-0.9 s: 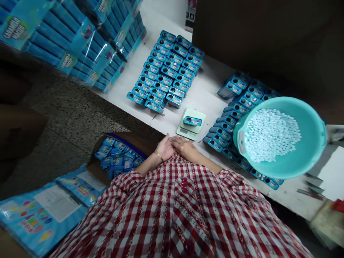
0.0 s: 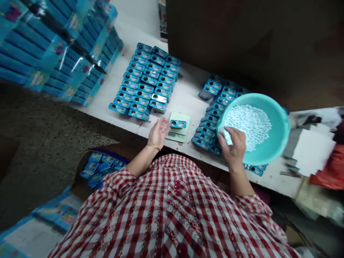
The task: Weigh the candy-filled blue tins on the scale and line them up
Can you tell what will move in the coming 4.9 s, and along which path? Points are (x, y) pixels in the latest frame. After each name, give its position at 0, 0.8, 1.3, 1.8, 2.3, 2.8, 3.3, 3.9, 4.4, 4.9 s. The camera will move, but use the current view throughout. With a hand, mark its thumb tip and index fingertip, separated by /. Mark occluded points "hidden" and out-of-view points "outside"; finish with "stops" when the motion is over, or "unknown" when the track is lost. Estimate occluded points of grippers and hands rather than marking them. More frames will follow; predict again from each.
turquoise basin of white candies: (254, 130) (274, 139) (232, 110) (125, 77) (126, 75) stops
handful of white candies: hidden hidden hidden hidden hidden hidden (134, 102) (162, 138) (162, 134) (154, 136)
left hand: (160, 119)/(167, 119) (190, 131)/(191, 132) (195, 118)/(192, 111) (105, 100)/(97, 86) (138, 98)/(128, 82) (144, 96)/(142, 93) (132, 91)/(135, 94) (163, 131)/(166, 130) (162, 128)/(164, 127) (154, 131)/(155, 129)
right hand: (217, 137)/(221, 129) (262, 165)/(258, 160) (232, 146)/(226, 146) (137, 109)/(139, 111) (176, 147)/(172, 143) (189, 154)/(187, 151) (188, 141)/(184, 138) (167, 142)/(163, 141) (175, 126)/(172, 125) (187, 122)/(185, 120)

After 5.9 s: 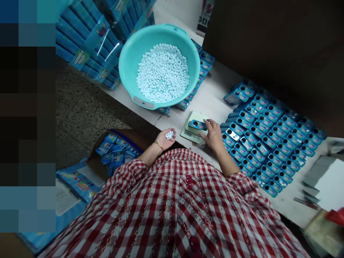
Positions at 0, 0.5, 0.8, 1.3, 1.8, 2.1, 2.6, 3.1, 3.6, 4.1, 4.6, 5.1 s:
handful of white candies: (170, 135) (161, 134) (163, 134) (168, 135) (172, 142) (171, 145) (170, 146) (173, 140) (179, 126) (181, 126) (182, 127) (172, 131)
blue candy tin: (197, 125) (177, 109) stops
blue candy tin: (241, 95) (241, 95) (240, 96) (205, 118) (199, 125) (199, 125) (199, 125) (199, 125) (191, 126) (195, 128) (197, 128) (200, 127)
left hand: (172, 129)/(173, 130) (162, 129)/(164, 128) (165, 129)/(166, 128) (170, 131)/(172, 130) (175, 137)/(180, 134) (173, 139)/(179, 138) (174, 140)/(177, 140) (175, 133)/(178, 134) (180, 119)/(184, 119) (183, 120)/(187, 120) (184, 120)/(188, 119) (175, 127)/(178, 125)
right hand: (200, 131)/(203, 121) (182, 113)/(181, 108) (234, 98)/(234, 95) (210, 123)/(206, 120) (182, 143)/(179, 139) (177, 145)/(173, 142) (175, 147)/(173, 146) (198, 134)/(202, 125) (196, 133)/(193, 123) (199, 135)/(195, 126) (202, 134)/(200, 125) (201, 133)/(205, 124)

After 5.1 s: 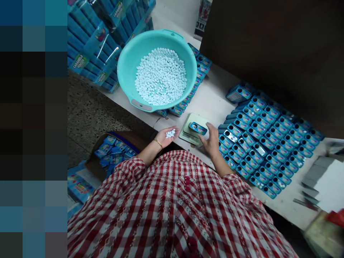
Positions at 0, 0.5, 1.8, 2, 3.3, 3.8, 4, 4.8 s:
handful of white candies: (170, 133) (167, 147) (165, 130) (164, 130) (164, 141) (164, 139) (167, 138) (179, 132)
blue candy tin: (198, 128) (198, 128) (169, 114) stops
blue candy tin: (242, 92) (242, 92) (242, 92) (242, 92) (242, 92) (242, 92) (198, 127) (192, 133)
left hand: (173, 129)/(176, 127) (171, 141)/(175, 142) (166, 126)/(170, 124) (167, 125)/(171, 123) (166, 135)/(170, 133) (167, 134)/(170, 132) (169, 134)/(172, 132) (180, 125)/(185, 125)
right hand: (199, 135)/(202, 126) (174, 149)/(169, 150) (174, 122)/(174, 116) (193, 116)/(192, 110) (217, 128)/(217, 122) (206, 130)/(207, 121) (202, 131)/(203, 121) (197, 139)/(195, 130)

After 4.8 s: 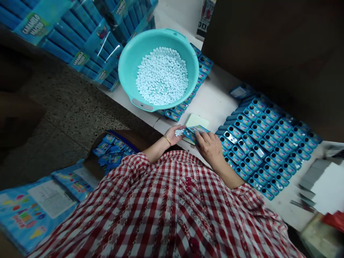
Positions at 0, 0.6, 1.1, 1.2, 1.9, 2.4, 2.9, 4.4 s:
handful of white candies: (179, 133) (181, 132) (172, 134) (170, 135) (165, 135) (175, 134) (179, 132) (168, 134)
blue candy tin: (192, 133) (195, 134) (199, 128) (199, 129) (199, 128) (195, 130) (195, 132) (202, 122)
left hand: (181, 126)/(185, 125) (183, 126)/(187, 127) (173, 128)/(177, 127) (171, 129)/(175, 127) (166, 129)/(170, 128) (176, 128)/(181, 127) (180, 126)/(184, 125) (169, 129)/(172, 127)
right hand: (197, 140)/(195, 130) (200, 141)/(199, 131) (201, 132)/(203, 126) (202, 134)/(206, 125) (211, 132)/(220, 121) (198, 135)/(198, 127) (198, 137)/(199, 128) (204, 126)/(204, 119)

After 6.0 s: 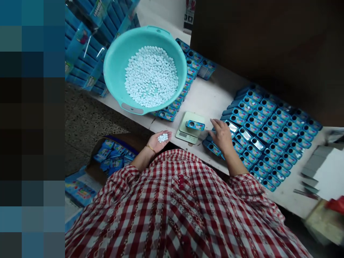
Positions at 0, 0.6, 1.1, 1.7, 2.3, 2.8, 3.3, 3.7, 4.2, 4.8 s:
handful of white candies: (163, 138) (164, 138) (170, 136) (176, 128) (181, 129) (167, 138) (163, 148) (163, 148) (166, 143) (164, 138)
blue candy tin: (195, 125) (195, 125) (196, 125) (185, 127) (196, 124) (194, 125) (194, 126) (194, 126) (194, 125) (206, 74)
left hand: (163, 132)/(168, 130) (164, 132)/(168, 130) (170, 131)/(174, 130) (178, 120)/(182, 120) (181, 121)/(184, 121) (168, 132)/(171, 131) (167, 140)/(172, 139) (168, 140)/(172, 140) (166, 136)/(169, 135) (163, 133)/(166, 130)
right hand: (208, 130)/(209, 118) (200, 131)/(202, 120) (195, 131)/(197, 121) (187, 132)/(182, 127) (197, 130)/(196, 122) (191, 138)/(190, 128) (167, 149)/(166, 149) (167, 151)/(166, 151) (198, 128)/(198, 120) (220, 88)/(219, 82)

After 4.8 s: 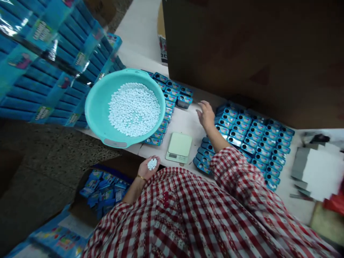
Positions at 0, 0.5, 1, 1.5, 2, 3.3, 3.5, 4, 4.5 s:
handful of white candies: (152, 164) (157, 163) (152, 167) (155, 169) (159, 172) (151, 165) (151, 166) (159, 178) (164, 167)
blue candy tin: (202, 166) (202, 165) (182, 151) stops
left hand: (152, 158)/(153, 156) (158, 156)/(161, 155) (153, 160)/(157, 158) (156, 163)/(161, 159) (162, 163)/(165, 162) (152, 160)/(156, 154) (152, 161)/(156, 157) (162, 169)/(167, 167) (165, 160)/(172, 158)
right hand: (199, 109)/(198, 105) (202, 171)/(200, 167) (181, 155)/(178, 152) (185, 165)/(183, 161) (165, 171)/(161, 168) (185, 153)/(177, 148) (188, 154)/(180, 150) (166, 176)/(162, 174) (177, 159)/(173, 157)

